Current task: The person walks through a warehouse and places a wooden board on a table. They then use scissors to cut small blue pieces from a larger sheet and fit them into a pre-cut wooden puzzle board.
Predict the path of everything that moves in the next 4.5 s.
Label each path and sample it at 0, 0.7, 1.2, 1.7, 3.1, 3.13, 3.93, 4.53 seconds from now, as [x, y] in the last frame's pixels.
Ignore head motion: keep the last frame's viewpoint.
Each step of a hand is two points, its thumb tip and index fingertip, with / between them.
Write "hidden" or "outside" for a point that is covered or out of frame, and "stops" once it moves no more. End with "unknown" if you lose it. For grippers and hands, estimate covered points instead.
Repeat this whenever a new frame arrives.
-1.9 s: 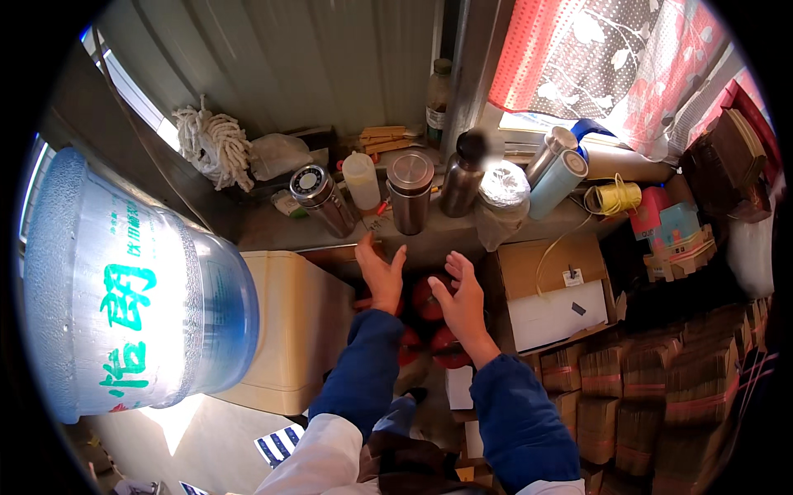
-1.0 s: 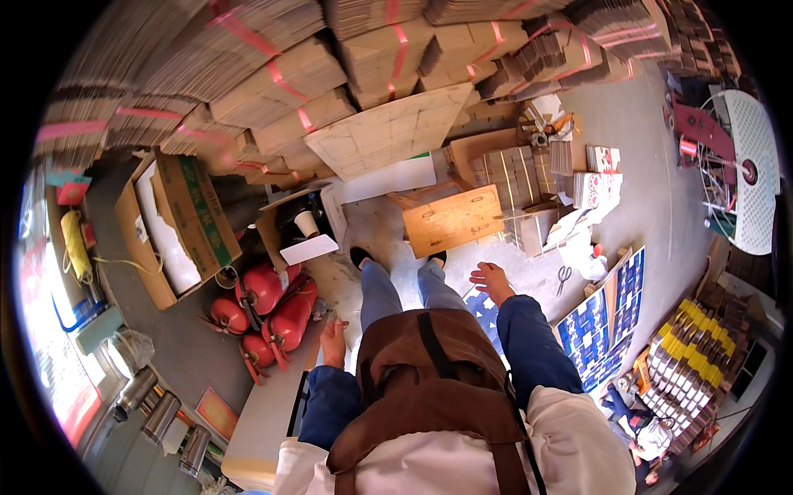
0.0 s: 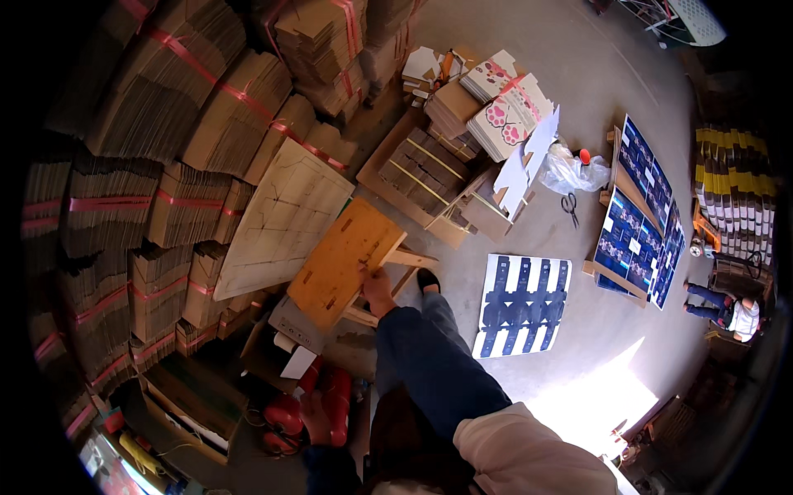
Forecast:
small wooden stool: [347, 262] [458, 343] [661, 299] [685, 329] [663, 34] [656, 25] outside outside
left hand: [315, 394]/[315, 392] [405, 383]/[415, 363] [652, 314]/[643, 304] [572, 229]/[569, 217] outside outside unknown
right hand: [359, 264]/[362, 262] [507, 340]/[485, 332] [679, 329]/[652, 321] [703, 343]/[691, 334] [678, 35]/[671, 41] [674, 29]/[667, 35] outside unknown

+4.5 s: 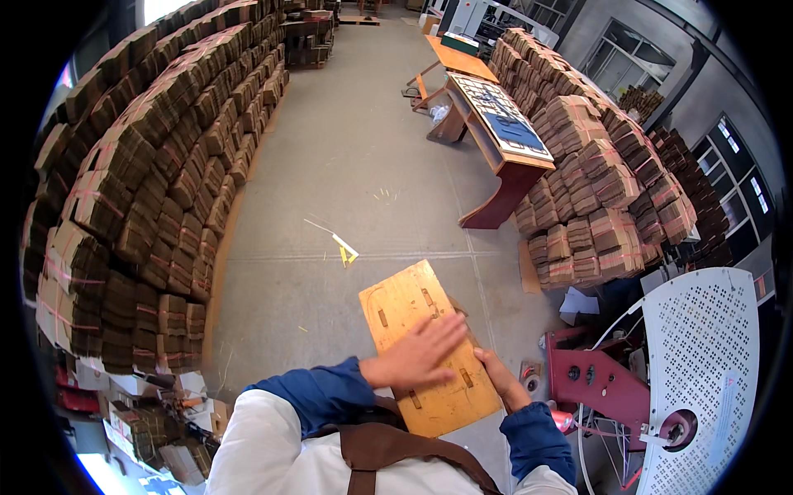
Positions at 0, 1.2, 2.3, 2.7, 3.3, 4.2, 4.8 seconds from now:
small wooden stool: [429, 348] [425, 109] [439, 71] [430, 99] [413, 131] [414, 132] hidden
left hand: [446, 352]/[450, 305] [414, 96]/[405, 89] [424, 64]/[418, 68] [419, 91]/[415, 95] [403, 121]/[400, 127] [384, 105]/[382, 105] [418, 102]/[419, 104]
right hand: [476, 345]/[455, 354] [450, 111]/[439, 121] [452, 77]/[446, 83] [437, 104]/[437, 117] [423, 137]/[419, 147] [415, 139]/[416, 145] [447, 119]/[448, 125]

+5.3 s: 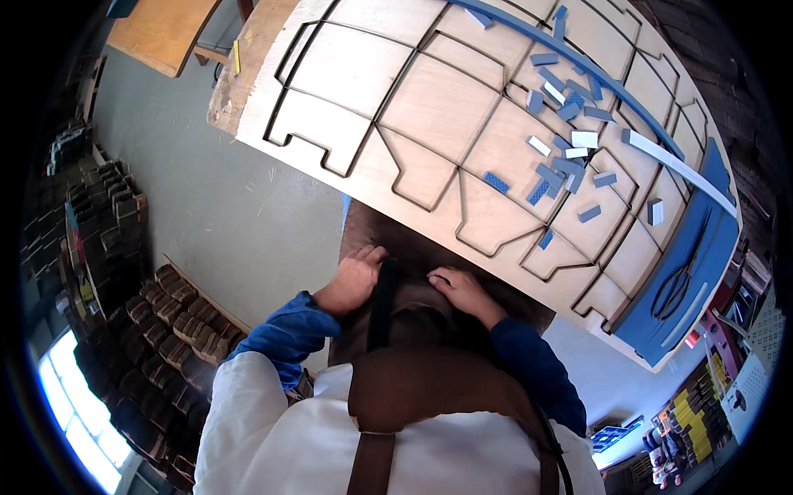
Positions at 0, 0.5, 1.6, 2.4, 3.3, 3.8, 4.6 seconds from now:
left hand: [382, 282]/[390, 268] [394, 314]/[402, 304] [386, 307]/[395, 298] [386, 304]/[395, 295] [506, 257]/[509, 245] [543, 211]/[546, 197] [547, 334]/[558, 323]
right hand: [431, 283]/[430, 278] [407, 265]/[411, 258] [405, 267]/[409, 263] [420, 256]/[421, 253] [462, 272]/[467, 259] [515, 331]/[521, 319] [545, 348]/[558, 345]

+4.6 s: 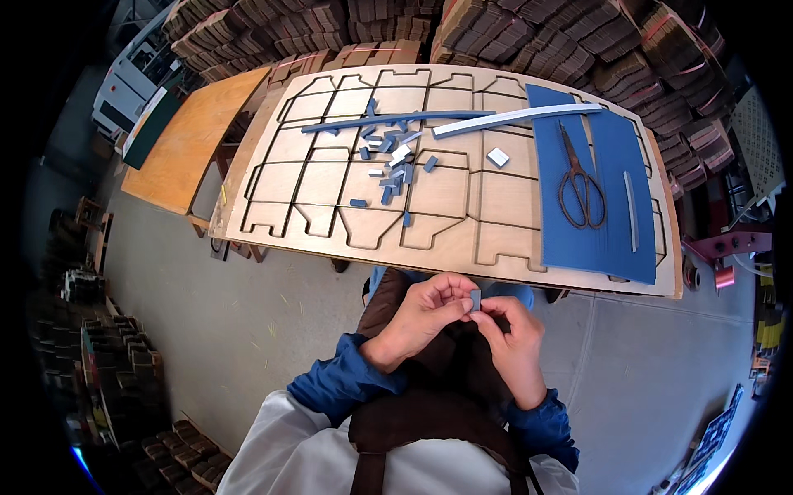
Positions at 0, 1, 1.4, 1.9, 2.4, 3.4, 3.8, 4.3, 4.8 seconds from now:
small blue foam piece: [475, 299] [430, 302] [433, 308] [373, 302] [346, 289] [372, 280] [362, 280] [345, 273] [308, 274]
left hand: [467, 301]/[474, 289] [425, 303]/[428, 293] [426, 309]/[433, 297] [370, 308]/[374, 293] [345, 295]/[345, 279] [366, 288]/[368, 272] [358, 288]/[359, 273] [340, 280]/[342, 264] [307, 280]/[305, 265]
right hand: [476, 315]/[484, 304] [442, 316]/[442, 311] [458, 311]/[461, 306] [407, 308]/[395, 270] [409, 262]/[422, 221] [470, 234]/[470, 204] [486, 236]/[491, 201] [374, 228]/[364, 185] [379, 203]/[380, 163]

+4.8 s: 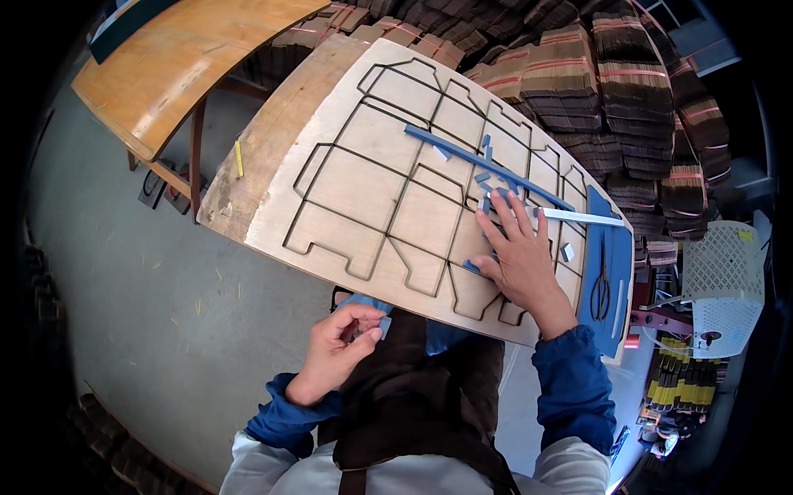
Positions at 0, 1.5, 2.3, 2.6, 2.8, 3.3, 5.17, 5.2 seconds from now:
large dark metal scissors: [601, 282] [601, 282] [601, 282] [601, 282] [601, 282] [601, 282] [422, 365] [422, 365]
small blue foam piece: [384, 327] hidden [356, 351] [343, 311] [345, 252] [354, 258] [384, 368] [383, 368]
right hand: [474, 260]/[484, 216] [356, 279]/[358, 211] [387, 317]/[371, 254] [430, 326]/[437, 270] [493, 323]/[514, 290] [596, 275]/[598, 270] [441, 420]/[422, 376] [439, 421]/[421, 375]

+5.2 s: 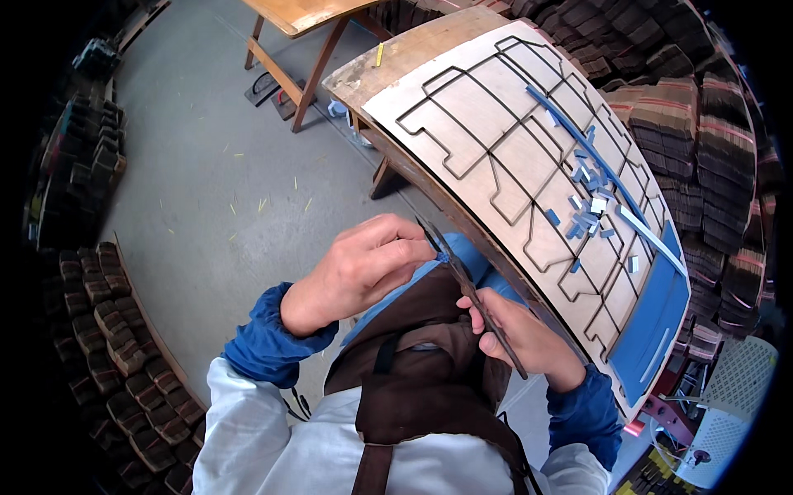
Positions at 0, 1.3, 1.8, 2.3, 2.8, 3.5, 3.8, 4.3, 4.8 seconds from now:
large dark metal scissors: [471, 295] [558, 275] [537, 287] [601, 324] [603, 331] [602, 333] [604, 330] [613, 328] [614, 329]
small blue foam piece: [442, 257] [554, 227] [540, 243] [464, 156] [468, 156] [465, 157] [469, 155] [475, 157] [477, 157]
left hand: [413, 268]/[429, 254] [529, 226]/[547, 221] [514, 244]/[527, 235] [457, 168]/[462, 153] [458, 167]/[463, 153] [450, 163]/[458, 154] [453, 164]/[463, 154] [459, 164]/[467, 154] [454, 174]/[470, 163]
right hand: [470, 347]/[465, 305] [556, 311]/[576, 308] [546, 319]/[549, 318] [609, 349]/[574, 324] [613, 354]/[577, 324] [605, 327]/[576, 330] [610, 346]/[578, 327] [621, 346]/[586, 321] [621, 344]/[586, 324]

